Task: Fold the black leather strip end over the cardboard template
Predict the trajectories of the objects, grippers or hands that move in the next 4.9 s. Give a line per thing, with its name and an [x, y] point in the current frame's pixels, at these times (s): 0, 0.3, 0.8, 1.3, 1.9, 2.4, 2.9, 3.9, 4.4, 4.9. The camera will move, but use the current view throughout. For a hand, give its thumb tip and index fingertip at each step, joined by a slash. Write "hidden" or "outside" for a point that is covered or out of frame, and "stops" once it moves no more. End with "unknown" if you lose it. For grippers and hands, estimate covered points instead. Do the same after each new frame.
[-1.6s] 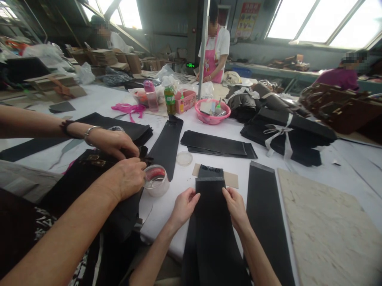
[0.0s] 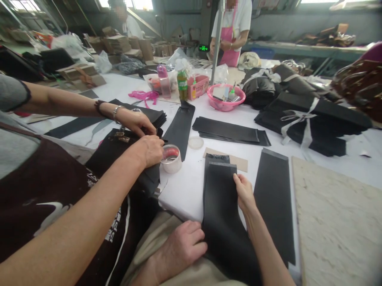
black leather strip: [223, 218] [226, 216] [223, 210] [217, 204] [218, 200] stops
left hand: [202, 239]/[209, 249] [200, 237]/[208, 241] [202, 243]/[203, 237] [209, 163]/[207, 166] [208, 160]/[207, 165] stops
right hand: [233, 173]/[232, 179] [235, 173]/[234, 179] [234, 172]/[233, 174] [229, 168]/[229, 172] [230, 161]/[231, 168] stops

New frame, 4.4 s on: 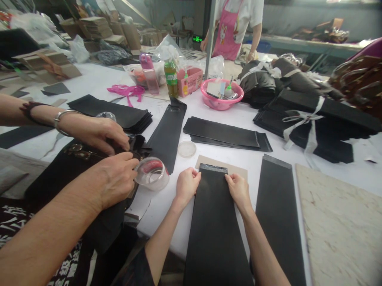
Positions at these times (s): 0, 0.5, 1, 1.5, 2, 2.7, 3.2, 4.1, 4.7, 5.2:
black leather strip: [215, 225] [215, 225] [215, 224] [214, 225] [215, 226] [215, 228] [215, 230] [215, 230] [212, 225] [212, 214]
left hand: [200, 173]/[198, 179] [200, 173]/[198, 179] [200, 173]/[198, 179] [200, 174]/[198, 179] [199, 174]/[198, 179] [199, 174]/[198, 179] [199, 174]/[198, 178] [200, 175]/[201, 171] [207, 177]/[210, 175] [207, 172]/[208, 173]
right hand: [227, 174]/[228, 182] [227, 175]/[229, 182] [227, 175]/[228, 182] [227, 175]/[228, 183] [227, 175]/[228, 183] [227, 176]/[228, 183] [227, 176]/[227, 183] [226, 176]/[228, 182] [222, 170]/[223, 169] [215, 170]/[216, 168]

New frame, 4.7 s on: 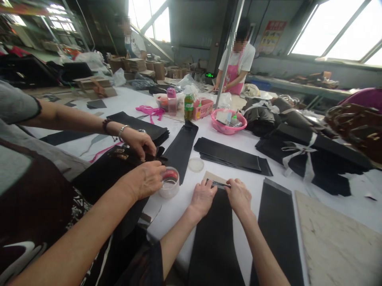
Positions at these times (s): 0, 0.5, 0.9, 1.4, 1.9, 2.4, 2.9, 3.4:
black leather strip: [215, 237] [215, 227] [215, 237] [216, 239] [215, 240] [215, 239] [215, 240] [213, 243]
right hand: [227, 186]/[228, 186] [220, 186]/[221, 184] [221, 186]/[222, 185] [222, 186]/[220, 184] [223, 188]/[219, 189] [224, 188]/[221, 189] [227, 188]/[222, 190] [230, 191]/[224, 190]

